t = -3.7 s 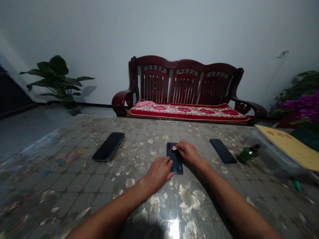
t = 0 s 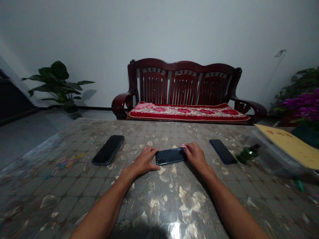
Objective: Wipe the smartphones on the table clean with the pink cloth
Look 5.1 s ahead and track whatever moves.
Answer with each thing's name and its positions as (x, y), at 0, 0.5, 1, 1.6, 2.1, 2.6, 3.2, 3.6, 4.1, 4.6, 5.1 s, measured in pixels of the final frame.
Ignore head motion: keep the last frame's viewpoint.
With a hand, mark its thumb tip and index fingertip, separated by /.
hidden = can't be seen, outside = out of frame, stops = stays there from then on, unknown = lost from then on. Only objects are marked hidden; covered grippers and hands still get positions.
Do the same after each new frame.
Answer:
pink cloth: (184, 147) (181, 146) (179, 146) (174, 147) (174, 147) (177, 147) (176, 148) (172, 152) (178, 150) (176, 154) (172, 156)
right hand: (184, 146)/(183, 148) (183, 148)/(182, 150) (182, 147)/(180, 150) (177, 148)/(175, 150) (178, 149)/(175, 150) (180, 148)/(177, 150) (181, 149)/(178, 150) (177, 152)/(173, 154) (182, 151)/(179, 152) (180, 155)/(176, 156) (175, 156)/(172, 157)

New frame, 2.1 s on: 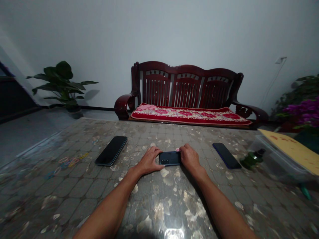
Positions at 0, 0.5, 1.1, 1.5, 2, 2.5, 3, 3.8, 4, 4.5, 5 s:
pink cloth: (178, 149) (180, 150) (180, 151) (176, 155) (182, 153) (180, 157) (176, 159) (179, 158) (173, 160) (176, 158) (183, 157)
right hand: (181, 152)/(179, 152) (183, 151)/(181, 153) (184, 152)/(181, 153) (180, 155)/(177, 156) (186, 154)/(183, 155) (184, 158)/(180, 159) (179, 159)/(176, 160) (183, 160)/(180, 160) (178, 161)/(174, 162) (181, 160)/(177, 160) (188, 158)/(183, 158)

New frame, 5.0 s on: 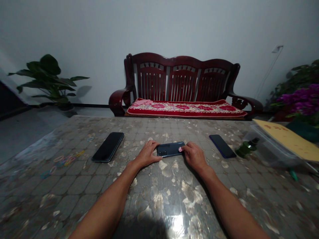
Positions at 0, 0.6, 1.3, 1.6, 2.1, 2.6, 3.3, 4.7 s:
pink cloth: (180, 149) (178, 150) (181, 148) (173, 152) (179, 148) (188, 143) hidden hidden
left hand: (160, 158)/(161, 146) (160, 158)/(161, 146) (161, 158)/(161, 147) (160, 157)/(162, 147) (160, 158)/(161, 147) (161, 157)/(163, 147) (162, 150)/(163, 147) (155, 135)/(154, 144)
right hand: (185, 150)/(180, 150) (182, 150)/(177, 151) (186, 148)/(182, 149) (179, 153)/(174, 154) (183, 149)/(179, 150) (191, 144)/(188, 143) (184, 146)/(179, 142) (178, 147)/(174, 144)

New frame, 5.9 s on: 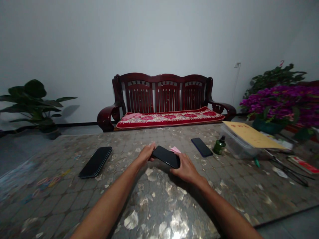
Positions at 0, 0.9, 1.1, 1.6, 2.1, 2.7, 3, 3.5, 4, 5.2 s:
dark blue smartphone: (166, 157) (201, 142) (201, 143) (200, 145) (200, 145) (200, 145) (200, 145) (199, 145) (201, 146) (202, 147)
left hand: (157, 141)/(157, 152) (134, 159)/(137, 159) (135, 159)/(137, 160) (135, 160)/(137, 160) (134, 160)/(137, 160) (134, 160)/(137, 160) (135, 160)/(137, 160) (135, 160)/(137, 160) (135, 160)/(138, 160) (104, 164)/(94, 159)
right hand: (171, 171)/(172, 153) (201, 149)/(210, 147) (201, 149)/(210, 147) (200, 151)/(209, 149) (199, 151)/(208, 149) (198, 150)/(209, 149) (198, 149)/(206, 145) (195, 145)/(201, 139) (197, 145)/(201, 138) (173, 150)/(174, 145)

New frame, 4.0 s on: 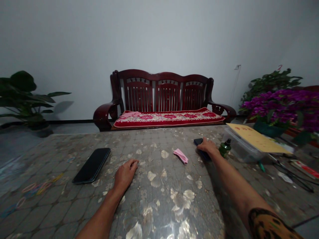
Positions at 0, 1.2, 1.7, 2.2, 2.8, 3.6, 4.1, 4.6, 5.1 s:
pink cloth: (181, 155) (178, 153) (178, 153) (179, 152) (180, 152) (187, 152) (191, 152) (190, 153) (187, 154)
smartphone with light blue edges: (92, 165) (96, 163) (96, 162) (93, 163) (99, 157) (155, 157) (166, 163) stops
left hand: (135, 163)/(138, 163) (102, 167)/(90, 161) (99, 172)/(91, 163) (96, 171)/(87, 158) (101, 161)/(98, 156) (156, 167)/(147, 151) (161, 176)/(158, 152) (162, 175)/(157, 154) (164, 175)/(158, 157)
right hand: (200, 147)/(203, 140) (175, 152)/(176, 146) (175, 152)/(175, 149) (175, 152)/(175, 148) (175, 152)/(175, 147) (180, 147)/(179, 146) (183, 145)/(182, 143) (182, 146)/(181, 144) (182, 150)/(179, 146)

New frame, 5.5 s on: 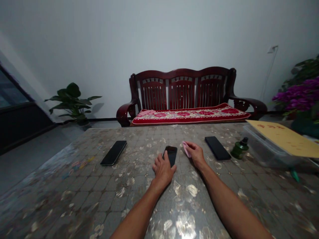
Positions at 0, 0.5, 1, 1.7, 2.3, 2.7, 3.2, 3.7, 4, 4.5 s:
pink cloth: (186, 149) (175, 148) (171, 150) (168, 146) (166, 145) (167, 144) (168, 145) (167, 146) (167, 148) (170, 148)
left hand: (174, 166)/(165, 152) (165, 171)/(166, 161) (166, 175)/(167, 162) stops
right hand: (185, 146)/(184, 143) (176, 148)/(174, 147) (173, 151)/(172, 152) (170, 147)/(169, 149) (167, 146)/(167, 147) (168, 144)/(168, 146) (169, 144)/(168, 146) (168, 147)/(167, 149) (169, 150)/(166, 151) (172, 150)/(169, 151)

